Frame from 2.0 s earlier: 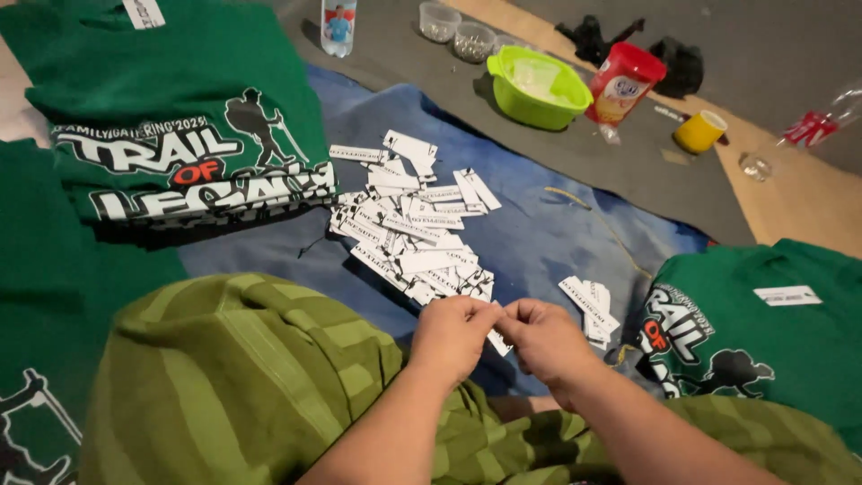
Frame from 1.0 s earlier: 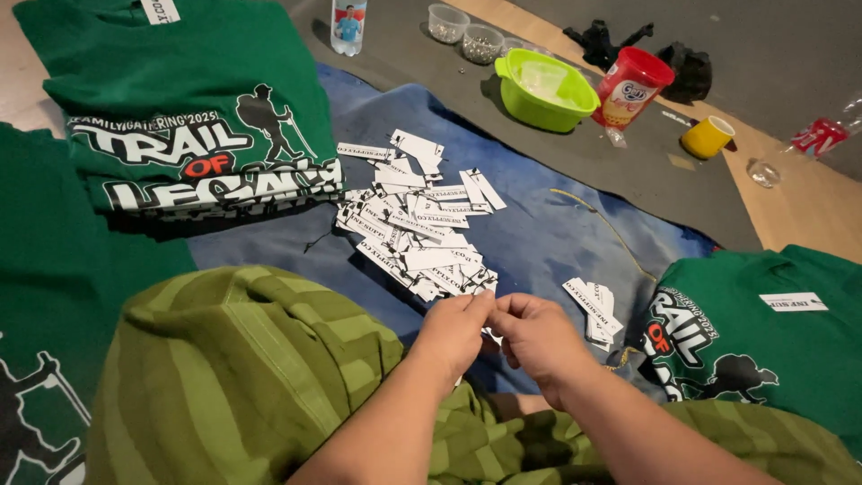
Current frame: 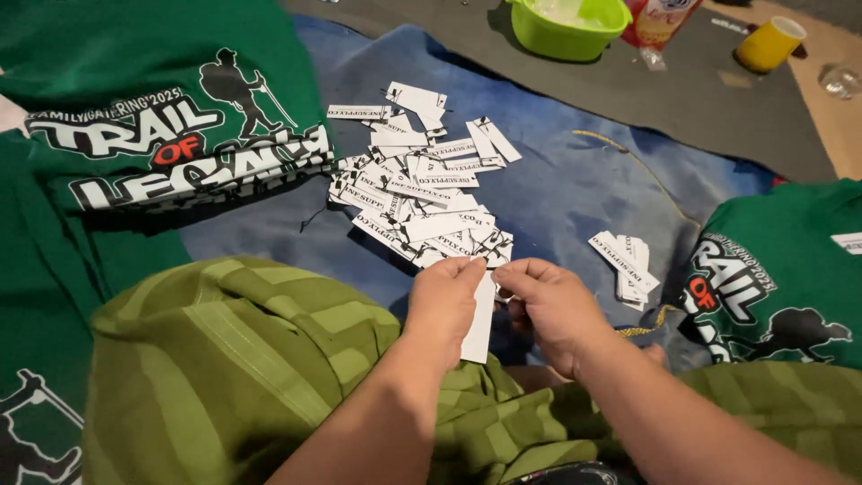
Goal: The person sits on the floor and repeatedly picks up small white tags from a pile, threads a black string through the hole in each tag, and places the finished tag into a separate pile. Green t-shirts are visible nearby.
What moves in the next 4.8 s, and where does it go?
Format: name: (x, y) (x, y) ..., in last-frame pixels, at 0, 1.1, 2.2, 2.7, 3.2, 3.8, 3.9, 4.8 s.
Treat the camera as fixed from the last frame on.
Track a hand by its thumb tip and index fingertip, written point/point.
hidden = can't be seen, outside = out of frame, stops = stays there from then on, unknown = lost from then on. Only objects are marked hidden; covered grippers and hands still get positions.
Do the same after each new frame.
white paper tag: (478, 319) (471, 354) (477, 344) (475, 340) (500, 294) (435, 201) stops
left hand: (485, 256)/(489, 262) (485, 298)/(490, 301) (485, 285)/(486, 283) (487, 302)/(489, 297) (476, 304)/(472, 296) (378, 221)/(366, 208) (363, 216)/(345, 201) (286, 220)/(279, 238)
right hand: (494, 274)/(496, 280) (493, 289)/(488, 290) (492, 301)/(490, 306) (505, 291)/(503, 303) (536, 279)/(536, 274) (509, 284)/(516, 272) (508, 287)/(513, 277) (511, 281)/(509, 281)

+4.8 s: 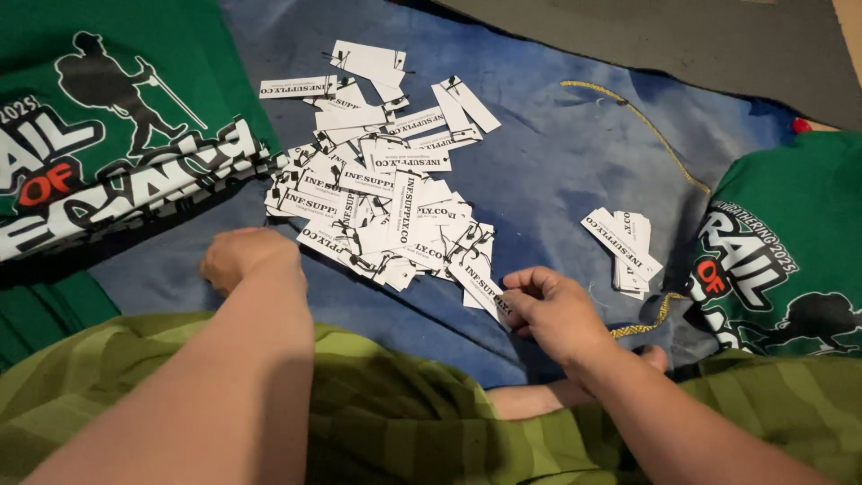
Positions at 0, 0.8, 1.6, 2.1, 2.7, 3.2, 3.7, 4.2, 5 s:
white paper tag: (483, 288) (428, 315) (446, 298) (456, 312) (450, 313) (448, 331) (445, 330) (443, 348) (467, 352)
short black string: hidden hidden (452, 246) (467, 263) (459, 268) hidden hidden hidden hidden
left hand: (240, 237)/(236, 258) (533, 354)/(528, 352) (441, 254)/(443, 249) (456, 266)/(460, 258) (452, 265)/(449, 260) (469, 262)/(476, 275) (454, 272)/(442, 257) (460, 275)/(474, 293) (493, 278)/(490, 283)
right hand: (506, 295)/(504, 291) (514, 267)/(497, 263) (520, 248)/(513, 262) (516, 256)/(518, 227) (476, 286)/(470, 290) (480, 293)/(475, 297) (474, 300)/(474, 301) (458, 300)/(459, 311) (474, 284)/(475, 303)

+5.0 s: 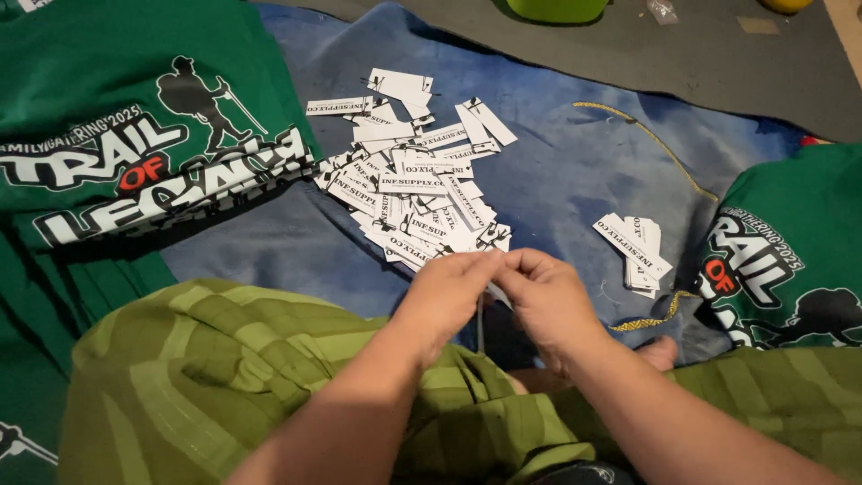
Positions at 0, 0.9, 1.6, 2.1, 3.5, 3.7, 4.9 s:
white paper tag: (481, 317) (492, 321) (483, 318) (474, 318) (460, 317) (462, 313) (478, 333)
left hand: (504, 254)/(502, 264) (477, 251)/(495, 271) (482, 273)/(484, 268) (494, 253)/(496, 272) (490, 268)/(481, 275) (487, 275)/(484, 270) (477, 271)/(476, 271)
right hand: (487, 259)/(488, 277) (482, 267)/(477, 276) (495, 285)/(496, 282) (482, 271)/(479, 287) (497, 278)/(496, 284) (496, 273)/(494, 277) (487, 284)/(494, 293)

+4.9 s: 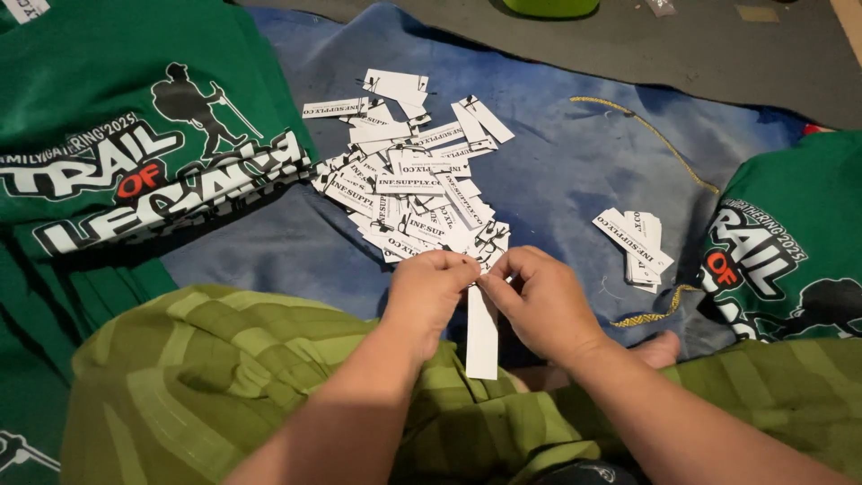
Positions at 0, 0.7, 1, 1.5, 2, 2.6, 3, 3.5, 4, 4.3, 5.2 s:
white paper tag: (482, 330) (449, 242) stops
white paper tag: (507, 293) (507, 293) (507, 293) (507, 293) (498, 289) (488, 284) (484, 285) (449, 301) (478, 298) (455, 286) (471, 300)
left hand: (480, 268)/(478, 267) (365, 220)/(367, 209) (346, 200)/(326, 184) (372, 200)/(344, 182) (426, 196)/(385, 157) (483, 309)/(488, 242) (482, 310)/(485, 316) (454, 271)/(472, 270) (482, 275)/(497, 277) (460, 264)/(470, 262) (478, 269)/(488, 272)
right hand: (490, 281)/(497, 289) (482, 223)/(485, 226) (464, 224)/(467, 225) (473, 236)/(473, 236) (473, 235)/(471, 242) (489, 284)/(484, 292) (514, 261)/(493, 268) (525, 290)/(514, 306) (481, 279)/(480, 279) (493, 270)/(495, 262) (491, 269)/(496, 277)

